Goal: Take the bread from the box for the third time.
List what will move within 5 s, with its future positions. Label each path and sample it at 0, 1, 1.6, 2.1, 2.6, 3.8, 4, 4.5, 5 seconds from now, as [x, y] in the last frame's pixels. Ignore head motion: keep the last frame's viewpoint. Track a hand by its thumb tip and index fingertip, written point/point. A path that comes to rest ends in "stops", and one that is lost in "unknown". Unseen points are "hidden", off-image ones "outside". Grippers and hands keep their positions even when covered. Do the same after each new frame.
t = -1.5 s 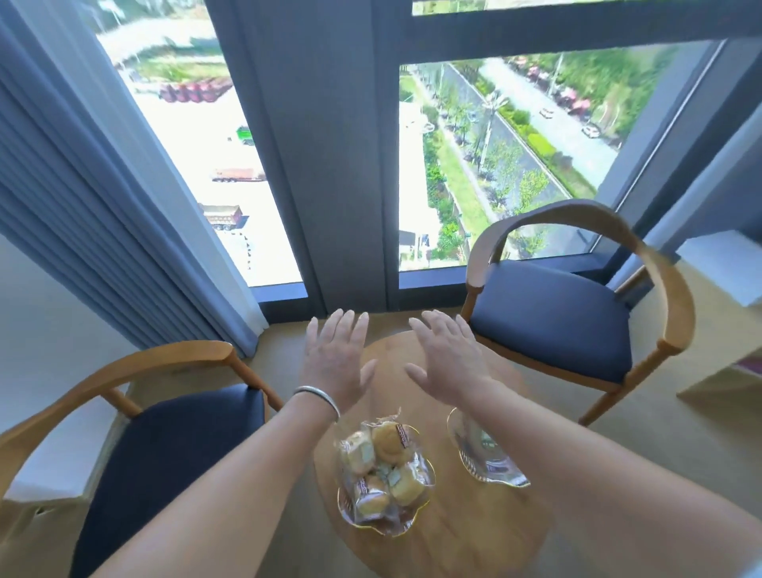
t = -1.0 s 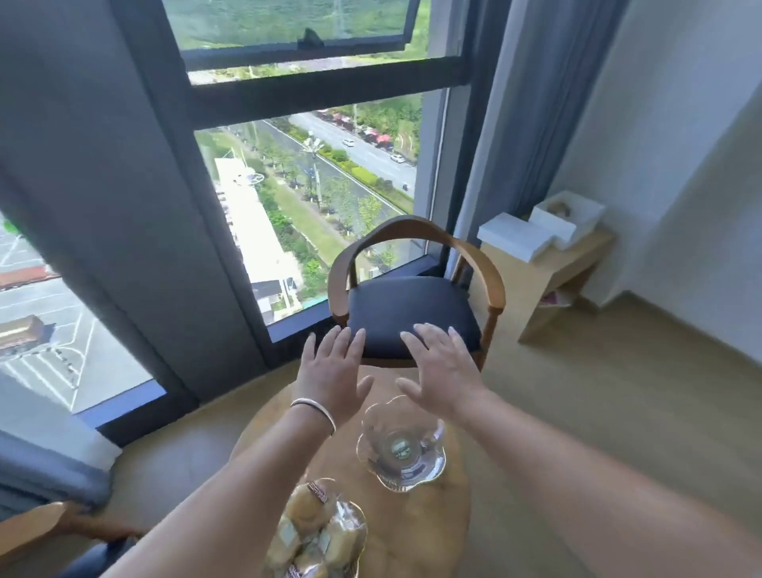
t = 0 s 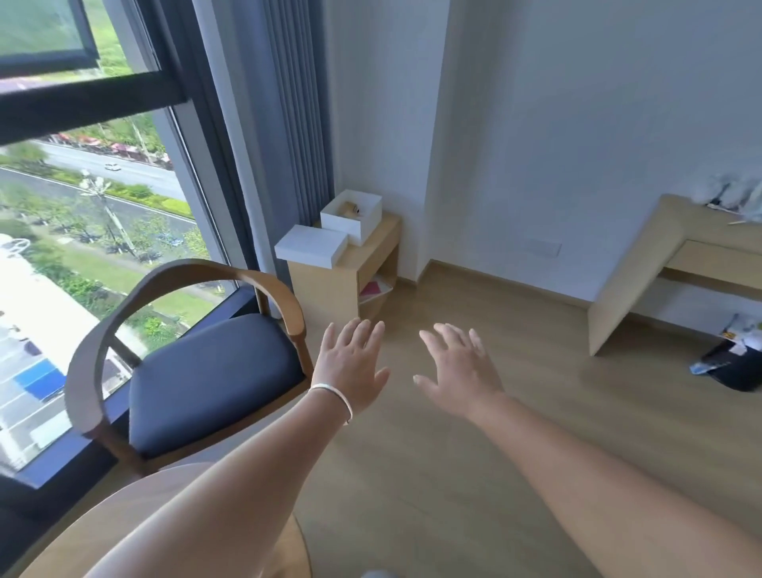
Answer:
wrapped pale bread with green label: hidden hidden hidden hidden hidden [348, 190] [348, 190] [350, 208] [345, 211]
left hand: [390, 363]/[379, 317] [389, 222]/[383, 200] [395, 179]/[388, 163] [397, 168]/[390, 154] [373, 146]/[366, 135] [336, 176]/[321, 173] [344, 187]/[330, 185] [354, 212]/[340, 205] [349, 217]/[340, 212]
right hand: [413, 371]/[422, 325] [418, 227]/[424, 208] [416, 176]/[420, 161] [413, 160]/[414, 149] [388, 144]/[386, 133] [343, 173]/[330, 169] [350, 182]/[339, 179] [353, 204]/[339, 204] [353, 208]/[338, 205]

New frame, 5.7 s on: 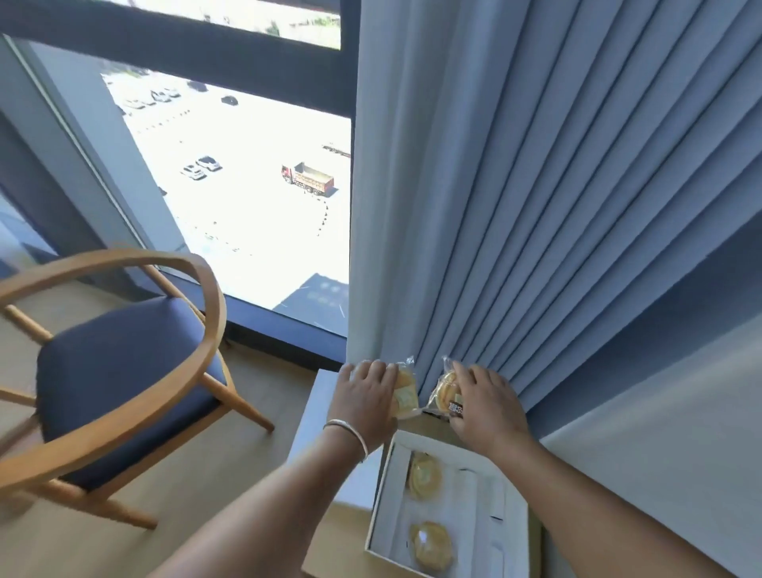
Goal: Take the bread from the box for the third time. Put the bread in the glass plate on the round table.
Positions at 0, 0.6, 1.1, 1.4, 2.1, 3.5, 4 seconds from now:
wrapped pale bread with green label: [402, 392] [239, 398] outside outside outside outside outside
wrapped brown bread with dark label: [449, 393] [307, 373] outside outside outside outside outside
left hand: [400, 412]/[394, 366] [246, 425]/[219, 371] outside outside outside outside outside
right hand: [446, 412]/[455, 355] [318, 391]/[303, 335] outside outside outside outside outside

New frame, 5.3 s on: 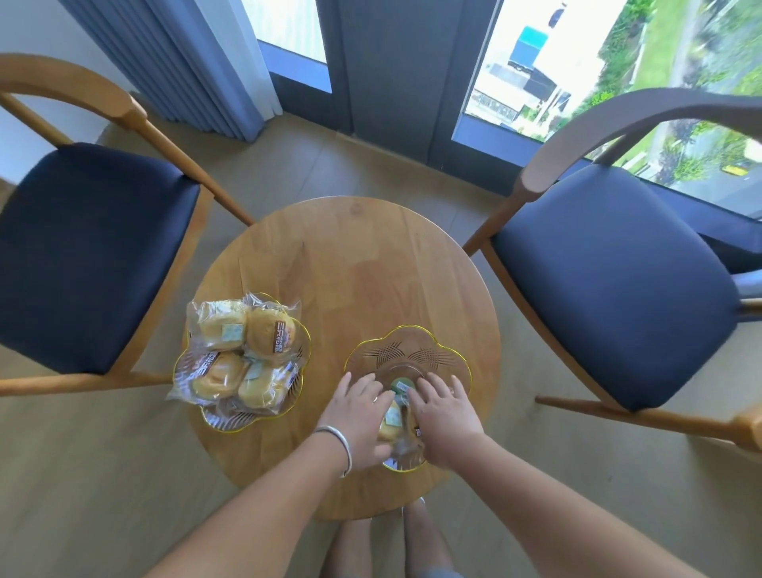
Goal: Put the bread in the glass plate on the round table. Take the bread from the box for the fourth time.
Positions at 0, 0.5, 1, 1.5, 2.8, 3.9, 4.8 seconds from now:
wrapped brown bread with dark label: [416, 427] [436, 409] stops
left hand: [392, 441]/[390, 387] [415, 355]/[414, 297] outside outside unknown
right hand: [421, 434]/[410, 375] [459, 370]/[481, 309] outside outside unknown

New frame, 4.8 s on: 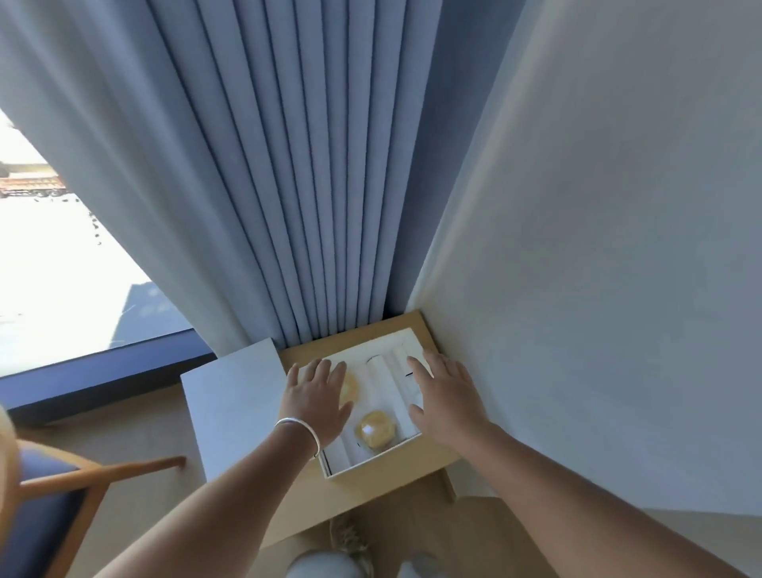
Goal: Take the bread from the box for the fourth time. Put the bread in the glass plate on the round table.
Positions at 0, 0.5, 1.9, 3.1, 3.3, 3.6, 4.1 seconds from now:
wrapped golden bread with green label: [346, 387] [346, 387] [317, 374] outside hidden hidden hidden
wrapped round golden bread: [376, 430] [376, 430] [369, 404] outside outside hidden hidden
left hand: [353, 396]/[343, 357] [337, 408]/[322, 374] [314, 388]/[312, 347] unknown
right hand: [409, 397]/[410, 350] [376, 413]/[369, 375] [373, 416]/[363, 382] outside outside unknown

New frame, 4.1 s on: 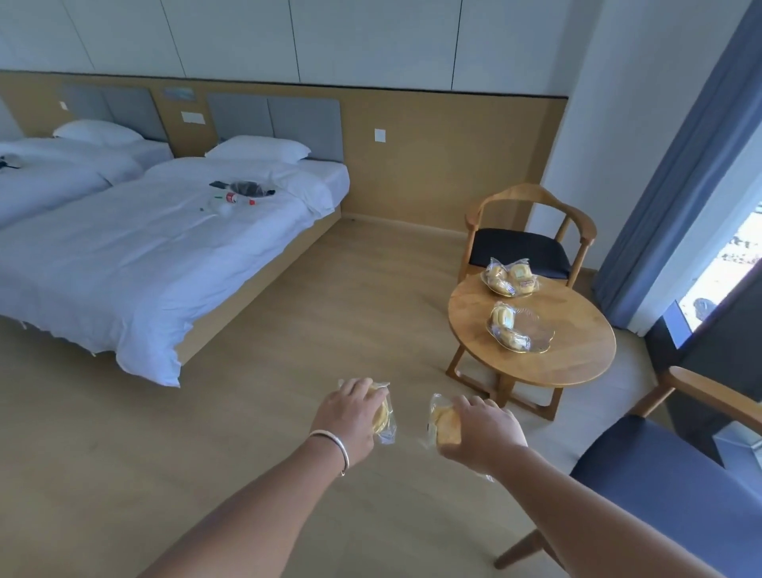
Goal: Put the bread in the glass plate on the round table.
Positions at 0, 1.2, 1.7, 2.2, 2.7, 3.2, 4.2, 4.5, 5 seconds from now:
wrapped golden bread with green label: [380, 414] [393, 261] [423, 237] [498, 265] [541, 315] [535, 316] [534, 308] stops
wrapped round golden bread: [446, 425] [424, 270] [437, 243] [518, 271] [545, 317] [545, 322] [543, 317] stops
left hand: [365, 425]/[385, 384] [386, 269]/[396, 248] [416, 243]/[430, 227] [488, 270]/[512, 257] [527, 316]/[556, 313] [530, 316]/[552, 312] [522, 308]/[542, 305] [503, 306]/[520, 309] [499, 310]/[512, 318]
right hand: [439, 443]/[450, 405] [418, 278]/[429, 265] [429, 250]/[448, 243] [505, 277]/[529, 278] [534, 321]/[558, 328] [534, 326]/[558, 336] [532, 328]/[559, 333] [515, 321]/[532, 325] [502, 336]/[514, 334]

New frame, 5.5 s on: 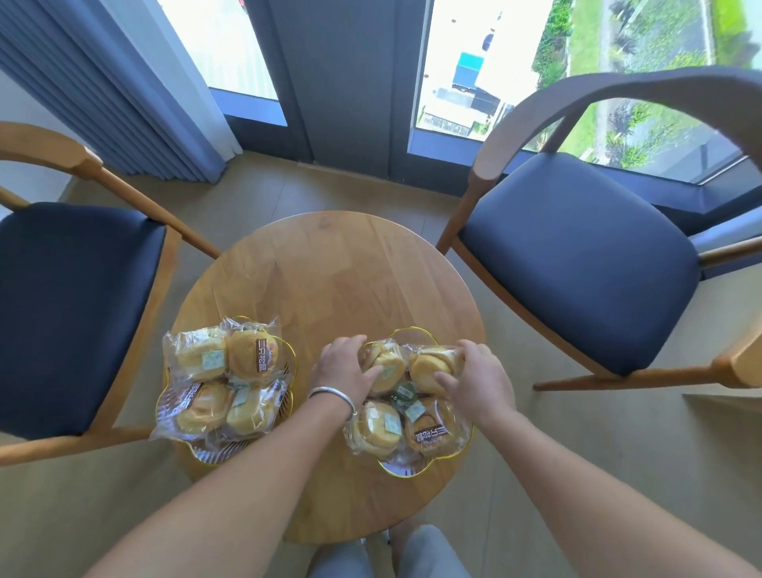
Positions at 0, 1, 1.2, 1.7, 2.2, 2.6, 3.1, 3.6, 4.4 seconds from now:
wrapped pale bread with green label: [377, 428] [377, 428] [377, 428] [377, 428] [377, 428] [377, 428] [377, 428] [379, 435] [322, 416]
wrapped brown bread with dark label: [431, 427] [431, 427] [431, 427] [431, 427] [431, 427] [431, 427] [431, 427] [420, 424] [365, 409]
wrapped golden bread with green label: [383, 367] [368, 379] [368, 379] [368, 379] [368, 379] [368, 379] [368, 379] [376, 379] [326, 361]
wrapped round golden bread: [433, 371] [447, 367] [447, 367] [447, 367] [447, 367] [447, 367] [447, 367] [435, 366] [393, 356]
gold-rimmed glass plate: [407, 399] [407, 399] [407, 399] [407, 399] [407, 399] [407, 399] [400, 399] [401, 398] [352, 384]
gold-rimmed glass plate of four wrapped breads: [227, 389] [227, 389] [227, 389] [227, 389] [226, 390] [227, 391] [242, 390] [278, 378] [242, 358]
left hand: [381, 363]/[365, 339] [320, 396]/[302, 342] [270, 394]/[253, 342] [154, 408]/[138, 353] [172, 445]/[174, 390] [180, 407]/[160, 360] [211, 443]/[179, 347] [248, 430]/[216, 344] [207, 406]/[174, 334]
right hand: [436, 370]/[456, 343] [367, 387]/[382, 325] [323, 388]/[338, 325] [228, 429]/[254, 365] [201, 465]/[243, 403] [352, 411]/[387, 387] [412, 395]/[470, 376] [406, 410]/[469, 378] [346, 402]/[415, 371]

